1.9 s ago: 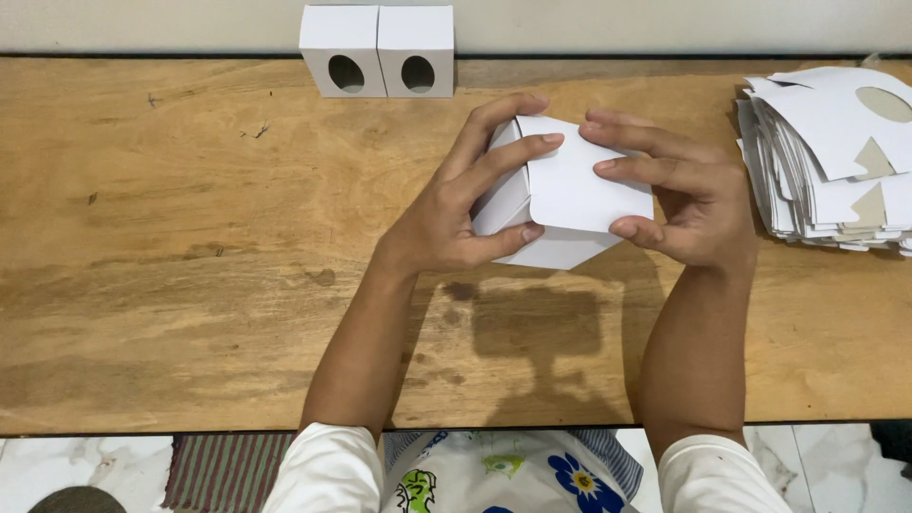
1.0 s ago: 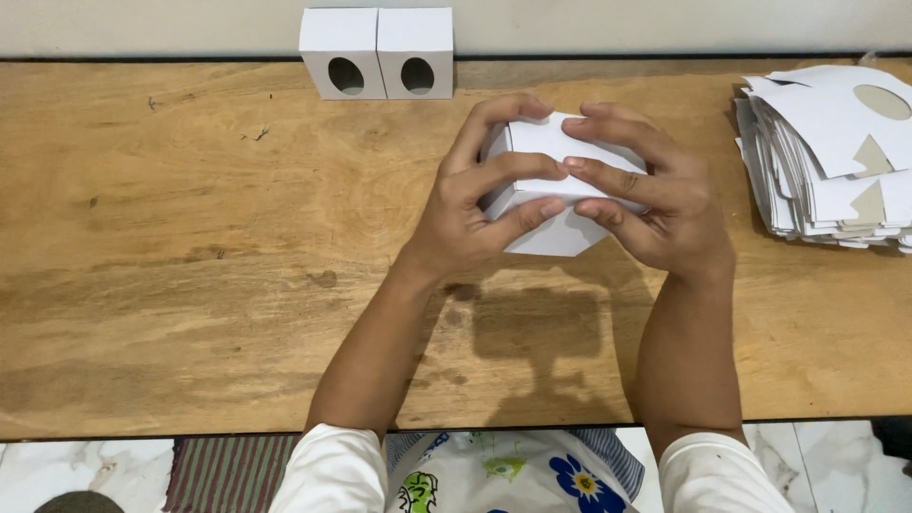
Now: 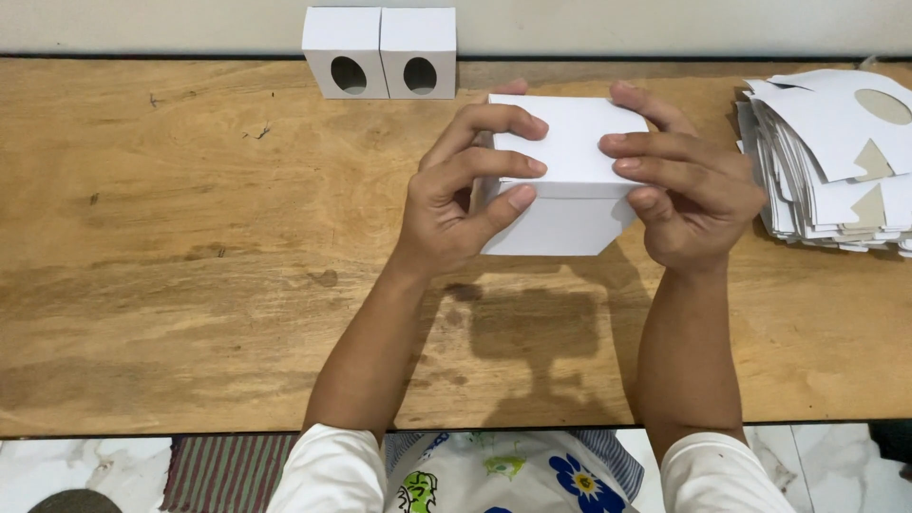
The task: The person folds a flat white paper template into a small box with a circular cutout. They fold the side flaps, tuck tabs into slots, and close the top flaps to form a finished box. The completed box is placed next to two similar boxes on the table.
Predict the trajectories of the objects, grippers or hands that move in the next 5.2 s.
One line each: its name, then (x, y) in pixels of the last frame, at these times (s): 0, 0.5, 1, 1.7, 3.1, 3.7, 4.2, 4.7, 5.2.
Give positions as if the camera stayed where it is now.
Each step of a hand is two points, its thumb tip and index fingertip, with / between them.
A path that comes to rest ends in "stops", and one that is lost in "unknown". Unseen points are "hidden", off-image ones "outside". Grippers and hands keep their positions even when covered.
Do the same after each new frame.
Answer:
white paper box with oval cutout: (563, 172) (575, 175) (579, 190) (577, 190) (587, 191) (580, 185) (569, 179) (556, 168) (556, 150)
left hand: (532, 187)/(538, 173) (555, 206)/(554, 174) (563, 225)/(554, 164) (564, 227)/(561, 179) (574, 262)/(571, 152) (578, 256)/(581, 186) (568, 232)/(567, 188) (536, 215)/(521, 189) (514, 146)/(499, 84)
right hand: (638, 194)/(620, 164) (632, 202)/(625, 166) (610, 229)/(605, 177) (604, 228)/(601, 178) (620, 209)/(618, 169) (589, 214)/(592, 193) (584, 212)/(574, 196) (592, 209)/(599, 167) (570, 218)/(579, 199)

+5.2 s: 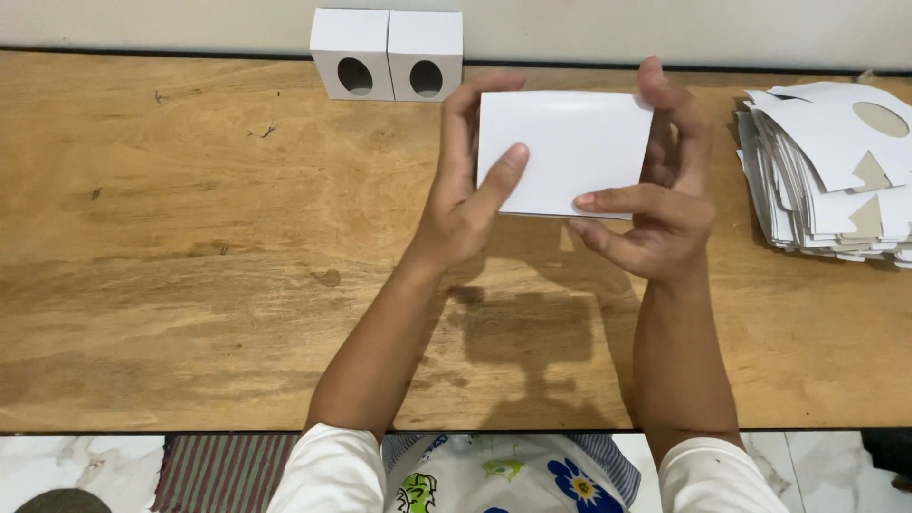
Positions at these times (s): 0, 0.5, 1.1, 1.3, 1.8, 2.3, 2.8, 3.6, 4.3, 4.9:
white paper box with oval cutout: (563, 154) (567, 148) (561, 151) (561, 150) (553, 125) (556, 179) (536, 148) (578, 157) (552, 146) (543, 132)
left hand: (522, 149)/(508, 87) (549, 205)/(554, 189) (553, 209)/(550, 191) (550, 209)/(555, 200) (493, 127)/(496, 115) (552, 182)/(563, 154) (514, 147)/(510, 123) (547, 171)/(557, 168) (462, 171)/(475, 65) (518, 176)/(507, 132)
right hand: (576, 221)/(584, 202) (594, 203)/(602, 177) (608, 215)/(594, 185) (618, 204)/(604, 186) (609, 153)/(639, 100) (594, 182)/(592, 163) (584, 201)/(608, 80) (616, 183)/(600, 164) (605, 237)/(660, 122) (601, 245)/(614, 132)

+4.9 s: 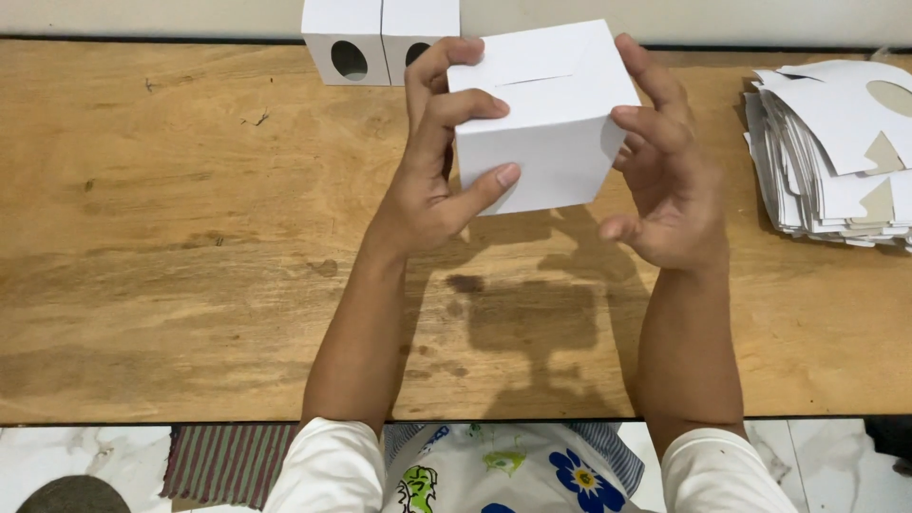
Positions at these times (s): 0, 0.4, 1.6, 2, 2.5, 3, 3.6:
white paper box with oval cutout: (543, 117) (553, 110) (551, 150) (547, 173) (560, 130) (530, 156) (520, 124)
left hand: (517, 164)/(504, 118) (542, 178)/(548, 160) (571, 185)/(578, 166) (525, 121)/(533, 110) (535, 181)/(506, 99) (504, 129)/(477, 117) (496, 131)/(477, 131)
right hand: (603, 235)/(617, 116) (618, 130)/(613, 130) (603, 146)/(594, 158) (539, 264)/(548, 130) (645, 141)/(617, 63) (542, 185)/(580, 88) (524, 147)/(565, 91)

